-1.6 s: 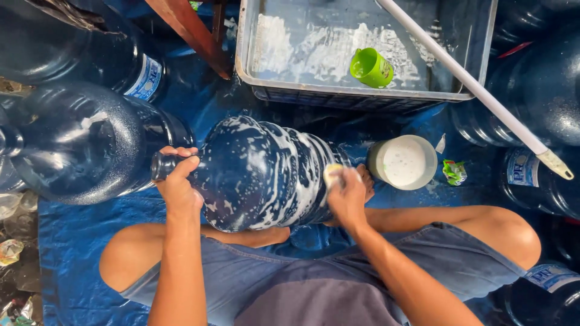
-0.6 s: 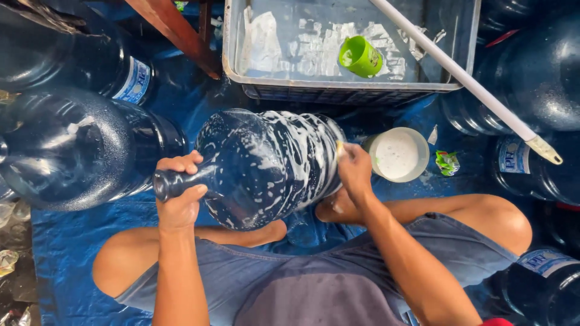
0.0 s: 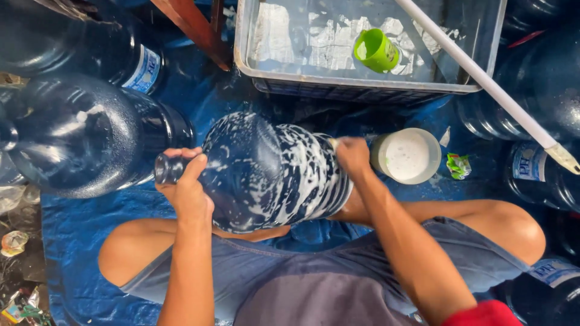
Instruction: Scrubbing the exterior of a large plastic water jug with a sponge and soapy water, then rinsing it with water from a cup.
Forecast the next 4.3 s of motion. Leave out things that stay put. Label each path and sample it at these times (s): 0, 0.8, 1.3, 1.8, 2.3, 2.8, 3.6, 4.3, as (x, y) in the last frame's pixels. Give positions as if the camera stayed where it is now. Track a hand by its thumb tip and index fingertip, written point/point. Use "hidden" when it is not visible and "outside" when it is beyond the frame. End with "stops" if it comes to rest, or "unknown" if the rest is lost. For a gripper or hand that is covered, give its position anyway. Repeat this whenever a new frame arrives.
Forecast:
large blue plastic water jug: (263, 172) (266, 175) (268, 168) (289, 155) (345, 158) (328, 157) (311, 166) (320, 159)
yellow sponge: (333, 144) (324, 150) (357, 160) (381, 139) (417, 107) (333, 130) (347, 128) (289, 190)
left hand: (207, 155)/(181, 155) (209, 154)/(185, 153) (193, 147)/(173, 145) (133, 166)/(123, 157) (256, 164)/(283, 171) (275, 139)/(268, 104) (259, 154)/(263, 119) (257, 146)/(264, 112)
right hand: (338, 144)/(335, 143) (329, 151)/(326, 154) (364, 165)/(361, 164) (392, 133)/(385, 123) (428, 105)/(423, 101) (342, 146)/(323, 129) (369, 157)/(337, 129) (317, 232)/(271, 204)

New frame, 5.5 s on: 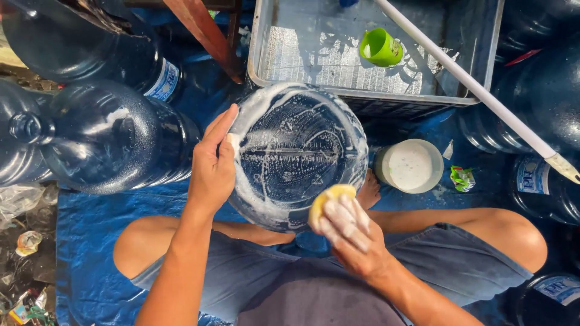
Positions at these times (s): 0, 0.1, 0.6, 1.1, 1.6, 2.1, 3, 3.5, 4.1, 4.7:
large blue plastic water jug: (295, 157) (294, 158) (284, 165) (288, 160) (298, 160) (289, 167) (283, 155) (286, 158) (285, 157) (275, 144)
yellow sponge: (330, 205) (354, 191) (340, 188) (338, 184) (334, 170) (325, 204) (323, 177) (318, 178) (325, 204) (343, 166)
left hand: (226, 140)/(239, 103) (225, 139)/(237, 104) (221, 135)/(237, 102) (278, 140)/(243, 96) (295, 136)/(258, 90) (289, 151)/(265, 97) (311, 142)/(309, 106) (313, 146)/(314, 110) (312, 145)/(313, 111) (298, 122)/(291, 93)
right hand: (330, 236)/(317, 219) (347, 216)/(345, 199) (338, 225)/(330, 199) (338, 213)/(332, 199) (339, 207)/(320, 186) (333, 241)/(321, 224) (323, 206)/(304, 188) (327, 213)/(304, 196) (316, 227)/(304, 216) (335, 183)/(333, 174)

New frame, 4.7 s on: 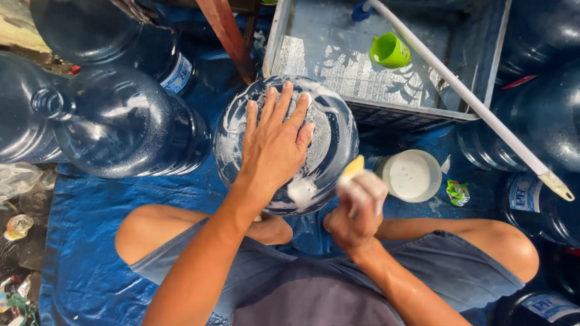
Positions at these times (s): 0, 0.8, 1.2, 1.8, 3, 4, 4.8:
large blue plastic water jug: (285, 145) (285, 144) (273, 149) (282, 153) (287, 165) (273, 156) (293, 176)
yellow sponge: (352, 170) (303, 205) (322, 194) (342, 149) (337, 167) (337, 175) (314, 106)
left hand: (310, 124)/(304, 96) (307, 122)/(299, 95) (294, 133)/(297, 105) (308, 151)/(320, 124) (302, 155)/(316, 132) (292, 144)/(299, 115) (325, 187)/(340, 162)
right hand: (342, 186)/(341, 177) (291, 215)/(278, 218) (311, 206)/(306, 207) (340, 167)/(336, 158) (339, 190)/(324, 181) (335, 195)/(334, 183) (322, 108)/(309, 100)

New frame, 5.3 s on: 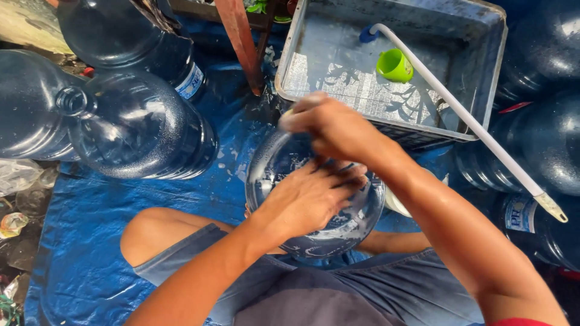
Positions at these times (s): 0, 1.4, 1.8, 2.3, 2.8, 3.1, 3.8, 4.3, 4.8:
large blue plastic water jug: (314, 190) (327, 181) (330, 182) (336, 188) (331, 186) (320, 176) (318, 162) (326, 155) (321, 168)
yellow sponge: (290, 119) (314, 165) (320, 195) (315, 194) (321, 198) (375, 149) (432, 175) (426, 187) (426, 187)
green plastic cup: (395, 66) (395, 66) (395, 66) (395, 66) (395, 66) (395, 66) (395, 66) (395, 66) (406, 56)
left hand: (350, 203)/(360, 189) (292, 155)/(308, 128) (296, 155)/(310, 129) (301, 155)/(315, 129) (289, 153)/(306, 128) (268, 149)/(289, 120) (260, 140)/(272, 113) (281, 164)/(269, 118) (272, 177)/(260, 130)
right hand: (317, 136)/(287, 131) (336, 198)/(303, 184) (336, 240)/(310, 221) (329, 240)/(302, 219) (334, 244)/(306, 222) (377, 176)/(359, 168) (437, 179)/(433, 176) (435, 85)/(445, 93) (407, 60)/(421, 63)

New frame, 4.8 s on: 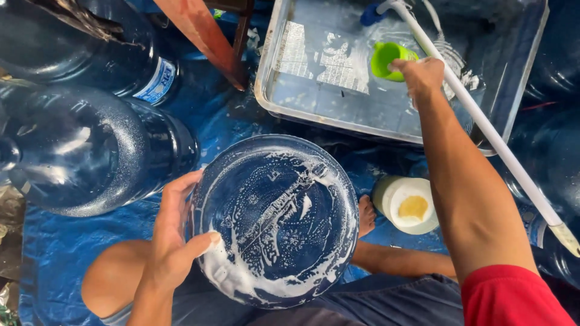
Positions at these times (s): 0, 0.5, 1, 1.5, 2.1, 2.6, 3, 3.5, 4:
large blue plastic water jug: (274, 220) (277, 223) (275, 236) (267, 230) (260, 210) (272, 222) (286, 229) (288, 226) (280, 206)
green plastic cup: (393, 62) (374, 98) (373, 177) (377, 201) (371, 203) (400, 90) (374, 102) (378, 150) (386, 196)
left hand: (211, 239)/(200, 177) (218, 242)/(210, 176) (213, 228)/(199, 191) (205, 225)/(191, 189) (204, 227)/(179, 190) (234, 258)/(191, 193) (232, 250)/(205, 208) (238, 238)/(221, 195) (238, 224)/(210, 180)
right hand: (396, 62)/(413, 66) (391, 98)/(404, 97) (388, 176)/(439, 181) (383, 207)/(441, 207) (369, 222)/(424, 228) (390, 94)/(428, 86) (378, 99)/(402, 101) (396, 150)/(440, 158) (384, 216)/(438, 217)

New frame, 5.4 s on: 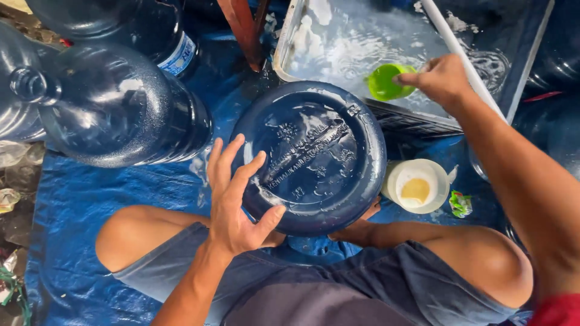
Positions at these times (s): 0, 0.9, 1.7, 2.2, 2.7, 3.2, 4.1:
large blue plastic water jug: (309, 158) (326, 139) (360, 183) (368, 186) (370, 192) (282, 151) (336, 157)
green plastic cup: (391, 81) (413, 117) (431, 76) (437, 92) (462, 92) (424, 78) (399, 53)
left hand: (284, 209)/(266, 157) (309, 167)/(299, 136) (328, 231)/(307, 186) (288, 178)/(305, 185) (256, 157)/(284, 162) (215, 128)/(214, 115) (367, 116)/(366, 95)
right hand: (401, 80)/(422, 86) (407, 153)/(461, 151) (410, 94)/(463, 84) (423, 104)/(468, 97) (471, 105)/(503, 99) (416, 85)/(447, 81) (418, 48)/(450, 63)

